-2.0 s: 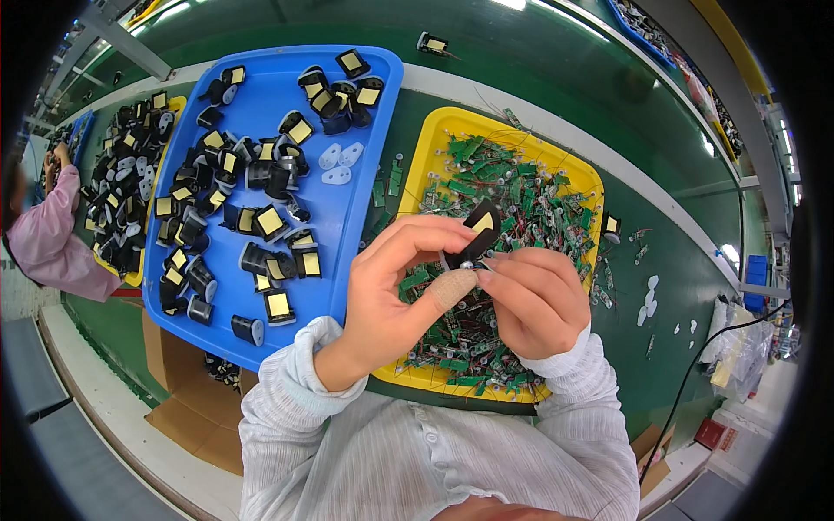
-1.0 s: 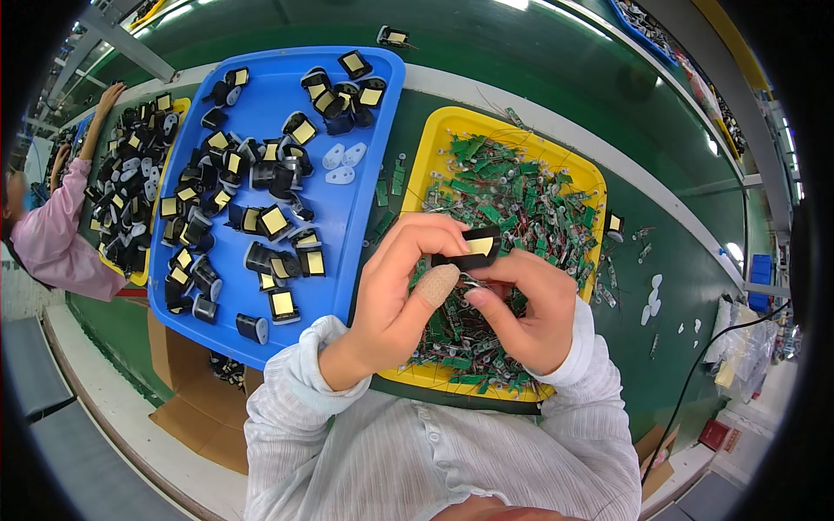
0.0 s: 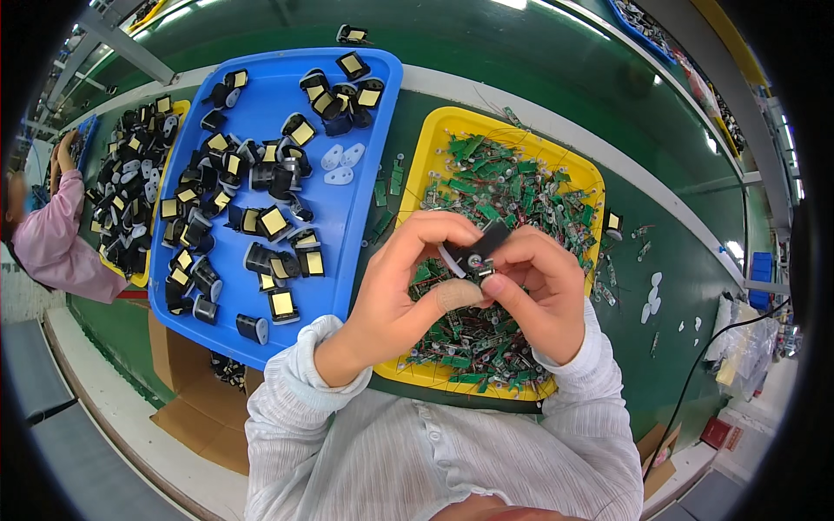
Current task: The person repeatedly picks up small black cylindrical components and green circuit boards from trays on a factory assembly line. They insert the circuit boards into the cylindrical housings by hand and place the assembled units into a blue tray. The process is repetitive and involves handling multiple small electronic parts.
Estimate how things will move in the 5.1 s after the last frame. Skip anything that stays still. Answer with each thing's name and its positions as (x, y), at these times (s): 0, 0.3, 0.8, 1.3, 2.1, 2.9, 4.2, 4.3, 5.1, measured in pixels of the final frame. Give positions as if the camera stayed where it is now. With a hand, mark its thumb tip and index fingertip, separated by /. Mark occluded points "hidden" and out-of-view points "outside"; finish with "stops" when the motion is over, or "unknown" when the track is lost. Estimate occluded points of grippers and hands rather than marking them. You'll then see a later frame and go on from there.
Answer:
black housing with grey cap and yellow pad: (476, 249) (468, 268) (470, 273) (468, 274) (466, 255) (475, 258) (493, 83) stops
green circuit board with wires: (485, 270) (504, 281) (500, 280) (492, 282) (471, 278) (492, 279) hidden hidden hidden
black housing with grey cap and yellow pad: hidden hidden hidden hidden hidden hidden (350, 178) (364, 179) (468, 232)
left hand: (470, 285)/(465, 238) (455, 276)/(465, 229) (452, 267)/(475, 232) (465, 279)/(472, 233) (451, 284)/(479, 217) (469, 285)/(474, 222) (323, 160)/(346, 167) (336, 164)/(356, 173) (461, 282)/(457, 235)
right hand: (487, 281)/(488, 266) (509, 292)/(511, 273) (503, 284)/(503, 262) (495, 287)/(499, 275) (474, 290)/(486, 279) (498, 293)/(501, 277) (488, 241)/(485, 222) (480, 241)/(476, 222) (524, 297)/(532, 259)

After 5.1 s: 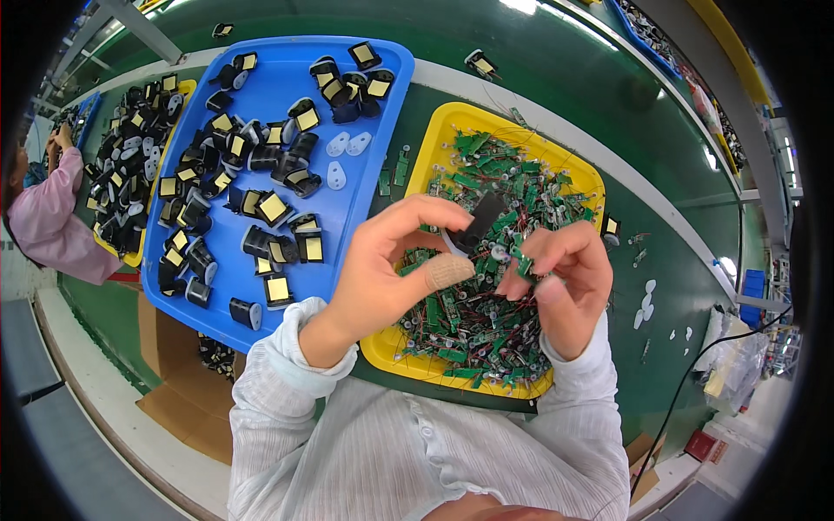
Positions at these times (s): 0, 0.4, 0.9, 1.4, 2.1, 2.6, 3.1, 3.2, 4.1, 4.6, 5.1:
black housing with grey cap and yellow pad: (474, 223) (480, 225) (482, 225) (483, 229) (494, 240) (510, 244) (481, 230) (480, 225) (478, 263) stops
green circuit board with wires: (521, 263) (492, 263) (494, 266) (488, 274) (484, 269) (492, 276) (480, 264) (484, 262) (504, 278) (494, 277) (487, 281)
left hand: (464, 272)/(463, 225) (471, 280)/(467, 235) (469, 276)/(469, 235) (464, 272)/(467, 240) (467, 268)/(477, 245) (473, 274)/(490, 250) (456, 260)/(467, 235) (456, 253)/(464, 231) (469, 272)/(477, 231) (469, 283)/(480, 235) (462, 280)/(475, 236)
right hand: (527, 289)/(536, 252) (489, 277)/(504, 255) (494, 274)/(505, 257) (485, 282)/(497, 266) (481, 282)/(487, 266) (487, 287)/(495, 274) (473, 301)/(486, 257) (480, 292)/(489, 251) (510, 288)/(514, 268) (500, 290)/(503, 274) (492, 285)/(490, 284)

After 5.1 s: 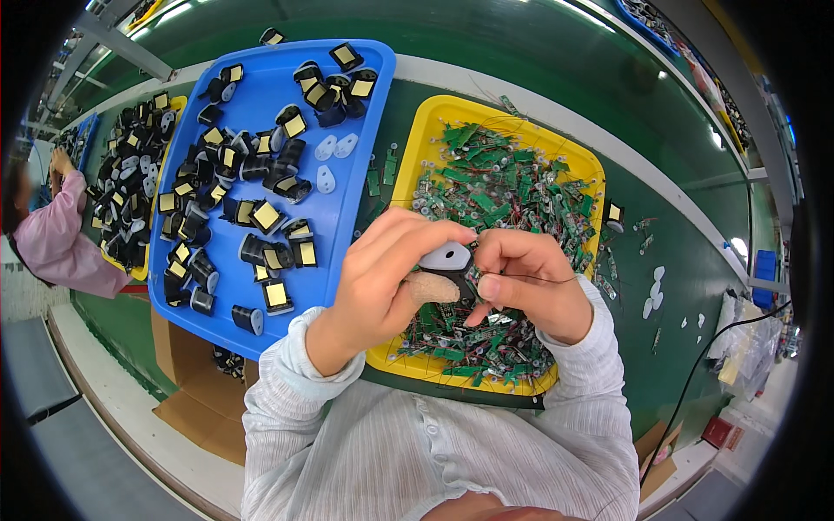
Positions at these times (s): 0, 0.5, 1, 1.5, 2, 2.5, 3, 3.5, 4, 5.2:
black housing with grey cap and yellow pad: (448, 268) (456, 242) (448, 254) (425, 271) (523, 72) (500, 69) stops
black housing with grey cap and yellow pad: hidden hidden hidden hidden hidden hidden (373, 163) (478, 231) (472, 236) (484, 240)
left hand: (449, 280)/(459, 234) (463, 276)/(472, 196) (462, 296)/(471, 212) (457, 289)/(466, 224) (310, 197)/(295, 167) (310, 178)/(289, 168) (385, 181)/(370, 162) (453, 268)/(462, 222) (462, 284)/(464, 242) (455, 273)/(466, 247)
right hand: (479, 284)/(477, 283) (468, 282)/(480, 274) (474, 295)/(484, 285) (471, 291)/(476, 274) (558, 97)/(564, 90) (560, 113)/(547, 85) (420, 277)/(409, 262) (489, 278)/(490, 261) (481, 272)/(499, 266) (472, 275)/(483, 267)

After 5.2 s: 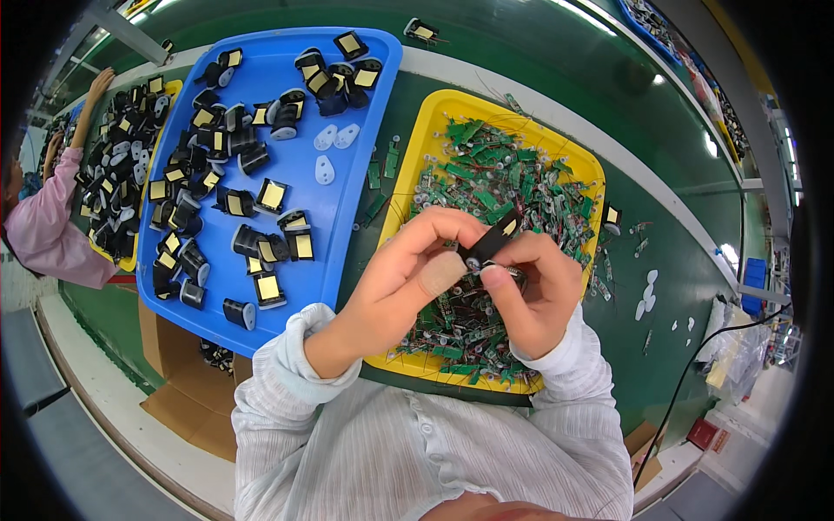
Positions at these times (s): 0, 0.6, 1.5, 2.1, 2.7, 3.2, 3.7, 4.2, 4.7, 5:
black housing with grey cap and yellow pad: (493, 238) (477, 245) (461, 266) (466, 266) (462, 251) (457, 240) (447, 243) (445, 234) (440, 241) (518, 96)
green circuit board with wires: (487, 266) (469, 275) (494, 277) (495, 272) (482, 266) (471, 263) (462, 263) (469, 248) hidden hidden
left hand: (463, 271)/(474, 245) (450, 275)/(459, 245) (443, 262)/(465, 225) (462, 273)/(464, 224) (458, 266)/(475, 206) (460, 262)/(479, 195) (455, 273)/(469, 210) (475, 270)/(479, 204) (472, 282)/(475, 202) (276, 161)/(252, 143)
right hand: (478, 274)/(490, 266) (471, 283)/(473, 269) (500, 287)/(500, 267) (497, 282)/(506, 266) (485, 277)/(489, 277) (473, 272)/(482, 264) (462, 280)/(470, 270) (469, 263)/(472, 253) (479, 268)/(484, 258) (551, 128)/(557, 124)

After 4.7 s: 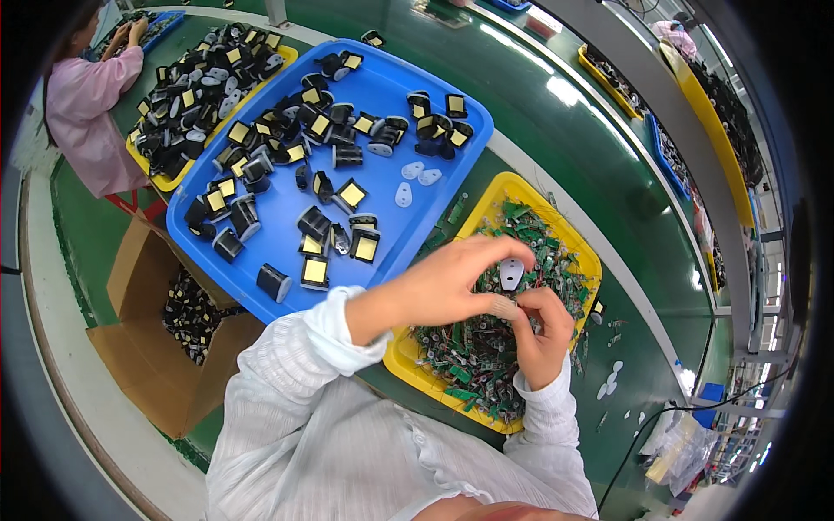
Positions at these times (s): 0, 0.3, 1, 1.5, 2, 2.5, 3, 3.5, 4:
black housing with grey cap and yellow pad: (511, 275) (577, 199) (578, 180) stops
black housing with grey cap and yellow pad: (347, 155) (365, 158) (415, 169) (462, 184) (474, 229) (535, 273) (529, 273) (526, 270) (522, 263)
green circuit board with wires: hidden hidden hidden hidden (514, 279) (542, 293) (531, 297) stops
left hand: (511, 315)/(529, 260) (361, 168)/(349, 142) (417, 156)/(408, 153) (474, 203)/(468, 179) (488, 247)/(485, 223) (510, 282)/(518, 271) (511, 306)/(519, 276) (511, 307)/(518, 272) (503, 291)/(510, 272)
right hand: (510, 311)/(517, 304) (585, 227)/(590, 226) (592, 229)/(595, 212) (484, 297)/(494, 280) (514, 281)/(520, 278) (547, 302)/(562, 295) (530, 316)/(544, 316) (525, 314)/(533, 313) (513, 316)/(546, 288)

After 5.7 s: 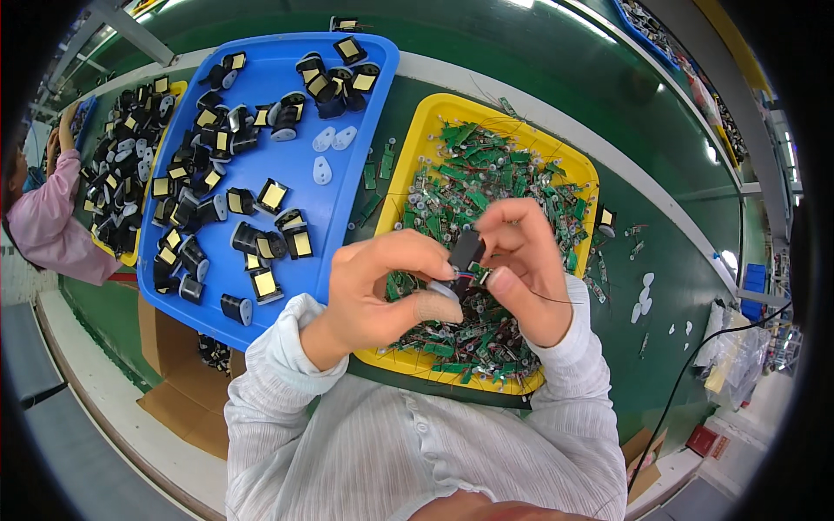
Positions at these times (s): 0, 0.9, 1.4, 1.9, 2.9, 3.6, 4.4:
black housing with grey cap and yellow pad: (461, 260) (471, 292) (467, 260) (451, 247) (449, 262) (449, 259) (449, 232)
green circuit board with wires: (480, 276) (486, 299) (487, 271) (481, 260) (480, 260) (468, 263) (460, 252)
left hand: (458, 313)/(445, 270) (461, 339)/(453, 297) (471, 306)/(454, 255) (457, 290)/(443, 239) (438, 269)/(454, 231) (449, 271)/(453, 234) (444, 260)/(462, 205)
right hand: (474, 278)/(476, 232) (466, 307)/(459, 292) (473, 280)/(480, 225) (478, 280)/(477, 258) (492, 273)/(490, 257) (483, 270)/(481, 253) (465, 263)/(476, 253)

